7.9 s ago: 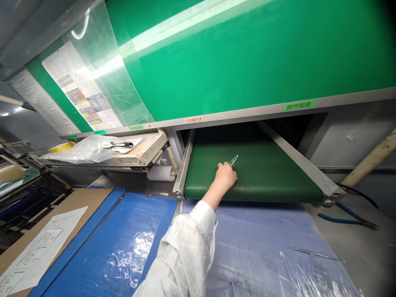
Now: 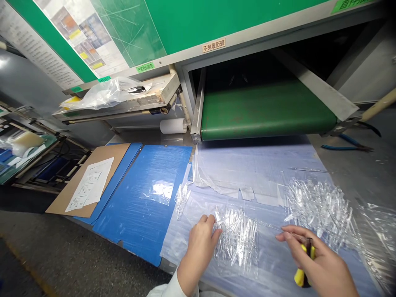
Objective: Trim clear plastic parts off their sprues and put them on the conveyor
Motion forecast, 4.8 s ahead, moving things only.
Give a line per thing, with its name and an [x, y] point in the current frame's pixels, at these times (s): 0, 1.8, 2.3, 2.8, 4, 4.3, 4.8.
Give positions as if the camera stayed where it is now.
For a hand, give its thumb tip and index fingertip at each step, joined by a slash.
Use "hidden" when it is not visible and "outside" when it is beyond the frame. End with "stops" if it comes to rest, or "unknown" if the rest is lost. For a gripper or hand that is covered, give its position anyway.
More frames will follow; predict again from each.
yellow utility knife: [303, 264] hidden hidden hidden [297, 256] [295, 252] [254, 267]

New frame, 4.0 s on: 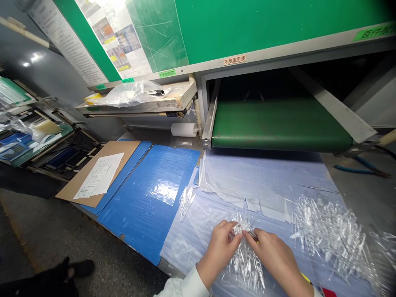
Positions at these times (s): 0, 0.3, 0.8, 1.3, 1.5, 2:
yellow utility knife: [302, 276] [300, 271] [255, 280] [289, 264] stops
clear plastic part: hidden hidden hidden [259, 268] [261, 267] [268, 265]
left hand: [240, 236]/[241, 225] [231, 231]/[233, 221] [230, 224]/[229, 215] [260, 241]/[282, 261] [263, 245]/[283, 265] [271, 255]/[293, 268]
right hand: [245, 234]/[256, 246] [243, 235]/[248, 234] [244, 269]/[239, 268] [259, 222]/[267, 240] [260, 223]/[269, 242] [271, 220]/[261, 230]

